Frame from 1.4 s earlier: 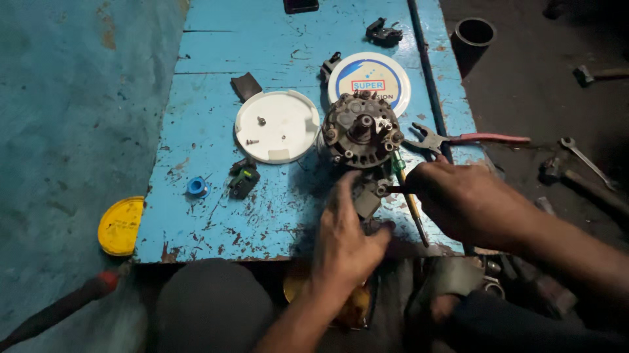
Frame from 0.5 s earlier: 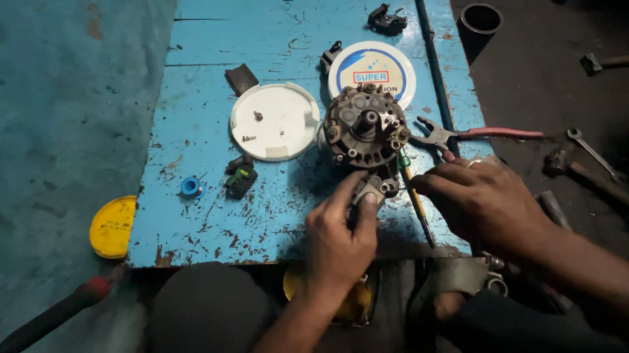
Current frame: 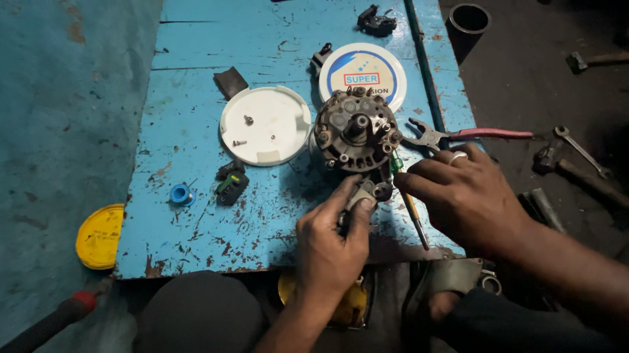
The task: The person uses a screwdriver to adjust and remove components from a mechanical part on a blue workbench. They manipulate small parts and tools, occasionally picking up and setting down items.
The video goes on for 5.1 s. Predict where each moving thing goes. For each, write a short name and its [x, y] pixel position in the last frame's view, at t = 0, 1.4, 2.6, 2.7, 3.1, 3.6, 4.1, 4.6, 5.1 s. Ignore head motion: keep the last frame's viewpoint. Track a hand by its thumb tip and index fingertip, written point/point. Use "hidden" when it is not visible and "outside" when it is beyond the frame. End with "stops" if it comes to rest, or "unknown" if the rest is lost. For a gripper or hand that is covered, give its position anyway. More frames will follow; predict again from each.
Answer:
grey and black voltage regulator: [359, 201] [349, 205] [364, 221] [372, 220] [382, 224] [374, 210] stops
thin flat metal file: [393, 184] hidden [418, 210] [422, 213] [409, 197] [392, 175] [389, 180] [415, 150] [390, 188]
left hand: [368, 199]/[360, 176] [368, 209]/[355, 198] [385, 230]/[377, 200] [394, 235]/[386, 203] [401, 219]/[385, 198] [386, 206]/[369, 179] [394, 203]/[373, 171] [391, 206]/[377, 177] [392, 203]/[379, 175]
right hand: [431, 192]/[403, 176] [441, 196]/[442, 184] [453, 218]/[454, 224] [453, 223]/[454, 227] [458, 188]/[456, 171] [418, 199]/[404, 165] [405, 201]/[397, 177] [420, 171]/[419, 157] [409, 202]/[404, 183]

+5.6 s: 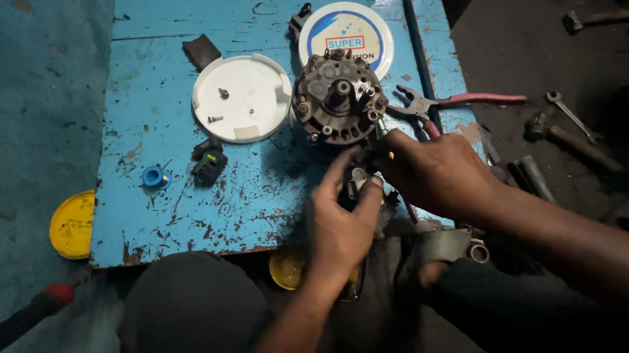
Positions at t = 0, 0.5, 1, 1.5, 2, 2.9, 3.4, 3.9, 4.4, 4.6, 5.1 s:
thin flat metal file: [368, 157] [366, 153] [376, 144] [376, 137] [368, 153] [382, 162] [379, 166] [379, 167] [378, 172] [377, 173] [376, 178]
left hand: [374, 180]/[362, 147] [375, 182]/[362, 150] [375, 180]/[361, 150] [375, 178]/[362, 148] [376, 178]/[366, 148] [379, 185]/[362, 176] [377, 183]/[373, 187] [376, 187]/[374, 189] [368, 189]/[368, 202] [363, 190]/[367, 202] [346, 165]/[361, 181]
right hand: [390, 176]/[386, 153] [377, 163]/[378, 152] [383, 152]/[389, 143] [385, 149]/[389, 132] [382, 170]/[384, 151] [406, 196]/[383, 156] [399, 197]/[370, 157] [395, 201]/[373, 166] [388, 198]/[378, 186] [376, 203]/[360, 185] [380, 201]/[374, 172]

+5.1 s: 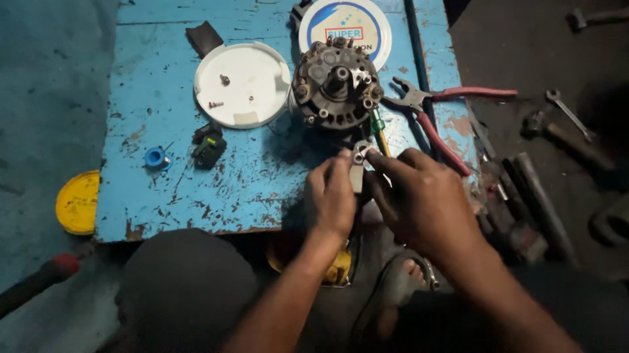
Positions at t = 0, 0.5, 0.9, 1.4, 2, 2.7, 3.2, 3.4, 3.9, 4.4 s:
thin flat metal file: [371, 162] [370, 159] [371, 156] [373, 149] [373, 148] [372, 144] [368, 133] [373, 143] [374, 147] [375, 135]
right hand: [376, 185]/[370, 156] [375, 185]/[370, 148] [375, 182]/[372, 144] [379, 187]/[379, 138] [380, 162]/[381, 139] [377, 151]/[382, 127] [379, 152]/[387, 130] [376, 150]/[383, 126] [376, 152]/[383, 125] [380, 148]/[388, 123]

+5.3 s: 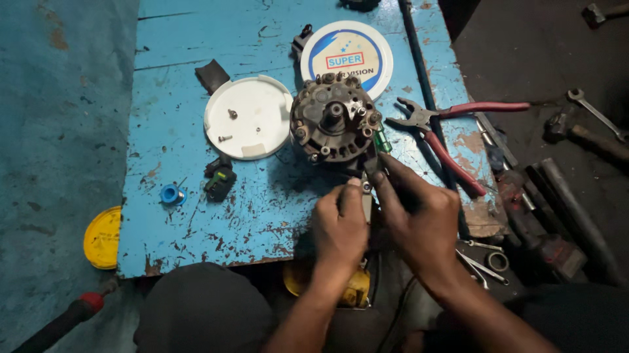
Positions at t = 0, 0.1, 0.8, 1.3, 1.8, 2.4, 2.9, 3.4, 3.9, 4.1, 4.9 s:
grey and black voltage regulator: [366, 205] [367, 204] [365, 203] [366, 204] [367, 205] [358, 199] [362, 199] [364, 197] [340, 202] [335, 217] [333, 212]
thin flat metal file: [372, 167] [376, 172] [378, 178] [377, 175] [378, 179] [376, 180] [379, 180] [394, 164] [368, 181] [364, 184] [350, 199]
alternator: [333, 121] [333, 121] [333, 121] [333, 121] [333, 121] [333, 121] [332, 122] [333, 121] [331, 127] [326, 130] [334, 135]
left hand: [353, 181]/[364, 200] [354, 180]/[363, 198] [351, 178]/[364, 199] [352, 179]/[363, 197] [356, 178]/[360, 196] [345, 174]/[346, 190] [350, 176]/[354, 192] [352, 173]/[355, 192] [325, 176]/[325, 196] [320, 190]/[323, 208] [318, 189]/[318, 205]
right hand: [381, 180]/[387, 154] [383, 185]/[388, 160] [386, 192]/[387, 167] [385, 188]/[388, 163] [381, 191]/[383, 163] [383, 197]/[383, 170] [387, 194]/[390, 168] [401, 175]/[406, 154] [377, 195]/[378, 174] [373, 196]/[375, 174] [357, 213]/[357, 187]

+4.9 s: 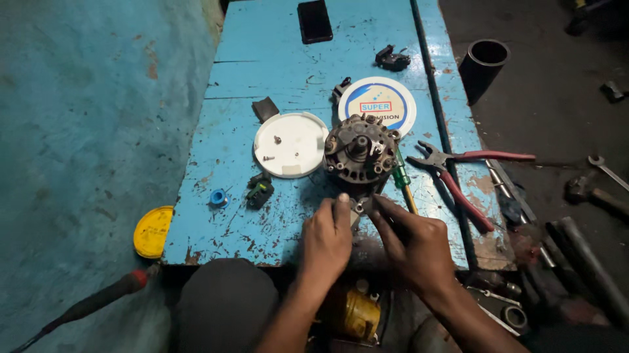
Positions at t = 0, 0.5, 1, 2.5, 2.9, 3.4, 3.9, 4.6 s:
grey and black voltage regulator: [353, 219] [354, 221] [360, 224] [369, 219] [372, 220] [381, 224] [372, 230] [354, 208]
thin flat metal file: [369, 204] [365, 202] [390, 193] [379, 200] [384, 197] [391, 189] [384, 204] [389, 230]
left hand: [343, 196]/[340, 212] [348, 201]/[343, 213] [355, 204]/[352, 222] [363, 196]/[357, 213] [364, 198]/[363, 213] [368, 198]/[372, 212] [371, 205]/[369, 219] [349, 200]/[353, 193]
right hand: [373, 216]/[375, 196] [372, 214]/[373, 192] [399, 206]/[401, 188] [383, 211]/[383, 189] [392, 209]/[395, 186] [393, 204]/[400, 178] [393, 220]/[392, 190] [388, 257]/[389, 219]

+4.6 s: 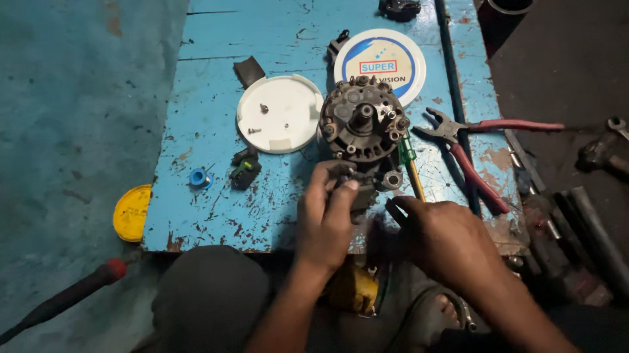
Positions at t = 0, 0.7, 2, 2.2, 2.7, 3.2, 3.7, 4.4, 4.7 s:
grey and black voltage regulator: [356, 191] [367, 201] [363, 210] [363, 211] [357, 209] [364, 212] [371, 217] [356, 208] [348, 212]
thin flat metal file: [395, 212] [411, 200] [396, 191] [397, 188] [396, 188] [395, 200] [392, 204] hidden hidden
left hand: [349, 182]/[354, 173] [364, 200]/[358, 149] [346, 189]/[372, 179] [347, 189]/[372, 180] [335, 184]/[370, 190] [348, 191]/[374, 189] [362, 195]/[379, 189] [343, 187]/[358, 179] [331, 188]/[349, 179]
right hand: [393, 243]/[396, 199] [431, 222]/[416, 183] [400, 213]/[407, 184] [402, 212]/[411, 183] [406, 215]/[408, 186] [415, 212]/[405, 200] [406, 222]/[401, 199] [429, 177]/[441, 170] [417, 190]/[434, 197]

